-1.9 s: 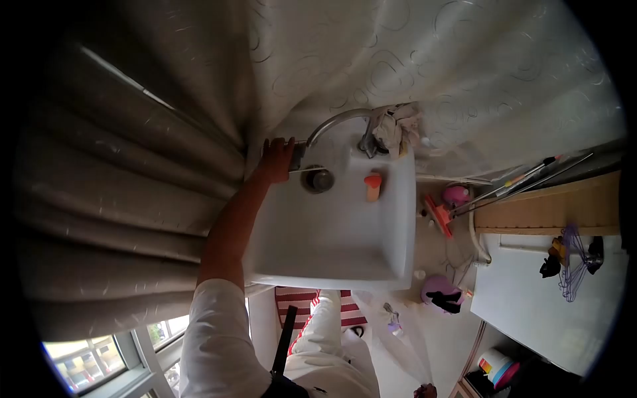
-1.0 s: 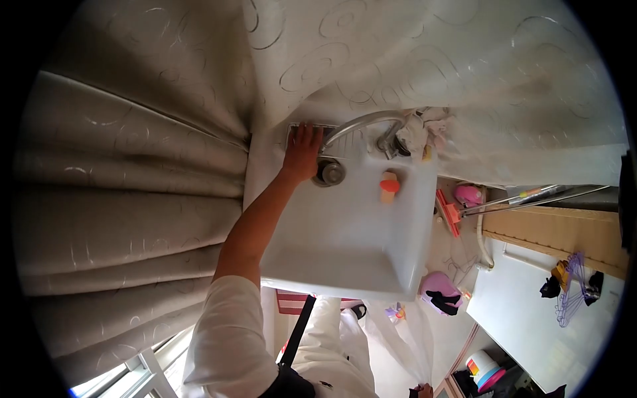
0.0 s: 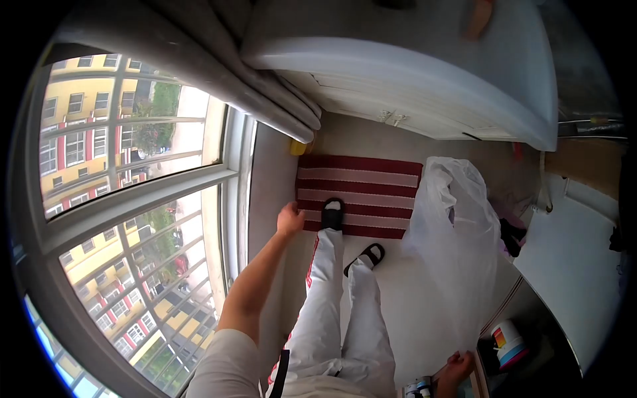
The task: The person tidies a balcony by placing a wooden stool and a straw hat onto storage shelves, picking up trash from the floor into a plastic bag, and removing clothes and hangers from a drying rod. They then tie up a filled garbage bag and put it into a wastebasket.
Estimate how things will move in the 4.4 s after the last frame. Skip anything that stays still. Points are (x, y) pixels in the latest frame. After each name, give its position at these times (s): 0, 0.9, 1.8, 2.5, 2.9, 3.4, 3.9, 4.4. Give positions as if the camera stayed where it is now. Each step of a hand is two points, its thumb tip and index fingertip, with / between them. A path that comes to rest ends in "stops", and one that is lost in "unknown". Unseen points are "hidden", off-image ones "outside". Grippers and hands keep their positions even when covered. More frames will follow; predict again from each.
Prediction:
translucent plastic garbage bag: (454, 234) (414, 225) (450, 263) (463, 260) (454, 296) (457, 319) (440, 299) (428, 293)
yellow detergent bottle: (298, 147) (336, 186) outside outside outside stops
left hand: (304, 210)/(296, 203) (330, 191)/(317, 188) outside outside (368, 224)/(358, 195) (300, 303)/(295, 293) (310, 218)/(303, 210) (314, 224)/(307, 223)
right hand: (471, 352)/(466, 353) (444, 343)/(443, 348) (463, 364)/(460, 370) (483, 370)/(479, 377) (500, 394)/outside outside (463, 361)/(457, 361) (458, 357)/(452, 358)

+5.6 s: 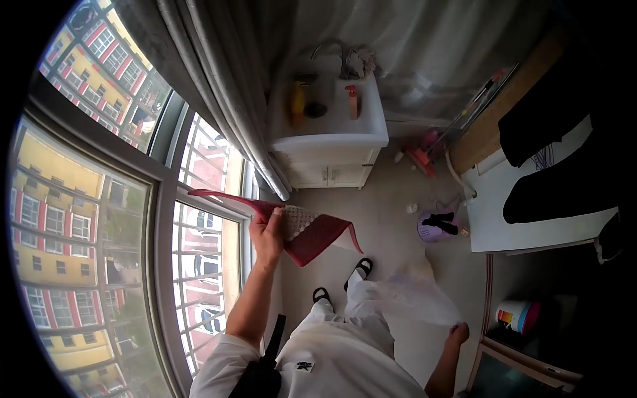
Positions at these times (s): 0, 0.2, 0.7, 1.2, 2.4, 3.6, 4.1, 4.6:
translucent plastic garbage bag: (413, 294) (420, 285) (432, 268) (435, 257) (392, 186) hidden (407, 198) (415, 195)
red striped floor mat: (294, 227) (296, 162) (322, 72) (305, 115) (352, 116) stops
black sock: (440, 222) (440, 222) (440, 222) (440, 222) (440, 222) hidden (544, 144) (527, 131)
left hand: (276, 208)/(280, 210) (256, 115)/(261, 115) outside (327, 117)/(326, 118) (346, 196)/(343, 190) unknown
right hand: (464, 323)/(461, 324) (469, 307)/(467, 307) (482, 288)/(480, 288) (481, 288)/(479, 288) (459, 213)/(457, 215) unknown

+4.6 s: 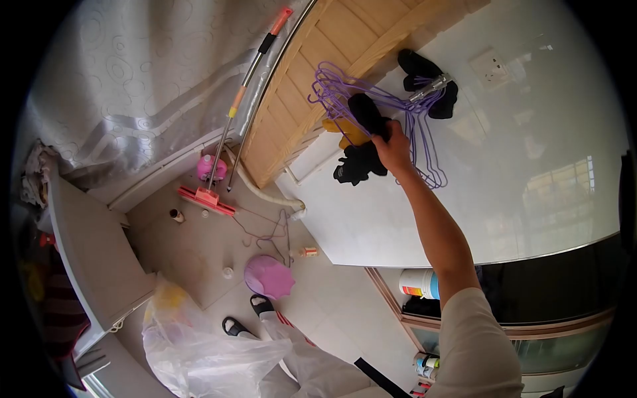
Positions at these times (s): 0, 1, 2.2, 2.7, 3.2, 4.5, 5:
translucent plastic garbage bag: (199, 348) (201, 357) (202, 370) hidden hidden (218, 334) (207, 337)
black sock: (369, 119) (374, 130) (375, 146) stops
small bottle with orange label: (309, 252) (309, 252) (309, 252) (309, 252) (309, 252) (281, 284) (217, 340)
right hand: (374, 132)/(383, 127) (377, 131)/(373, 125) (348, 184)/(359, 159) unknown

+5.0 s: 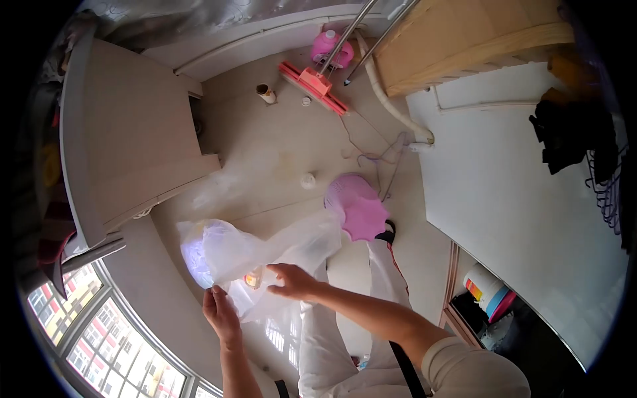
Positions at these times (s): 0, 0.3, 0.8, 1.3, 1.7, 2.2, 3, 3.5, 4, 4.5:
translucent plastic garbage bag: (244, 261) (261, 248) (275, 247) (251, 255) stops
pink wire hanger: (362, 137) (362, 137) (360, 140) (464, 255) outside outside hidden hidden hidden hidden
purple wire hanger: (391, 161) (391, 161) (393, 160) (459, 247) outside (498, 391) hidden hidden hidden hidden
left hand: (216, 286)/(227, 297) (265, 281)/(266, 292) (290, 269)/(291, 273) (376, 269)/(340, 247) outside outside unknown
right hand: (274, 286)/(273, 261) (387, 191)/(389, 190) (384, 162)/(382, 159) (439, 229)/(440, 226) outside/(474, 395) outside outside unknown

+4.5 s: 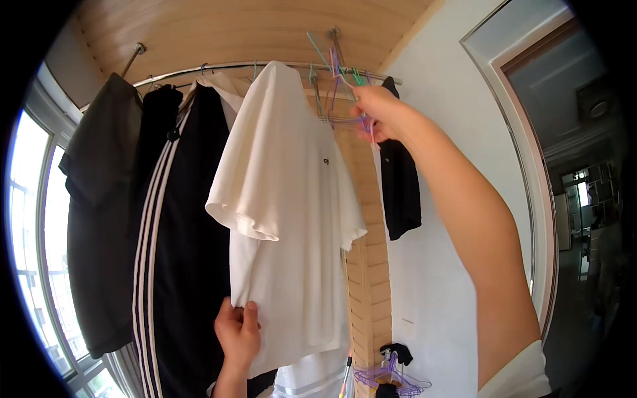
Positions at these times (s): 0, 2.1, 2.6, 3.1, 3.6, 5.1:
white T-shirt: (287, 214) (246, 372) hidden hidden hidden hidden

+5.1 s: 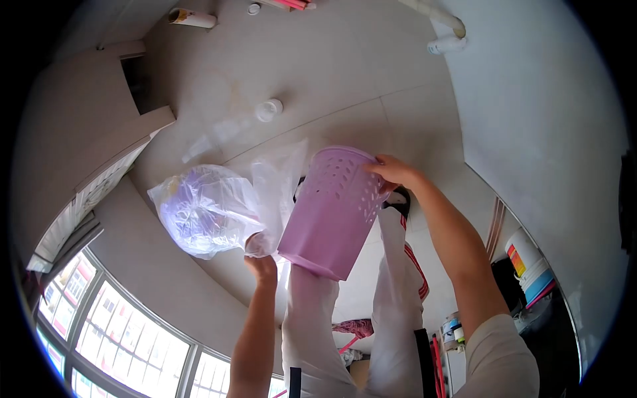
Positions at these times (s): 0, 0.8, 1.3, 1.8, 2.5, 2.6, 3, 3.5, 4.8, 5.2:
pink plastic wastebasket: (333, 212) (464, 328) outside outside outside outside outside outside outside outside
left hand: (260, 239)/(261, 232) (266, 338)/(238, 325) unknown
right hand: (362, 168)/(370, 169) (461, 384)/(474, 393) outside outside outside outside outside outside outside outside

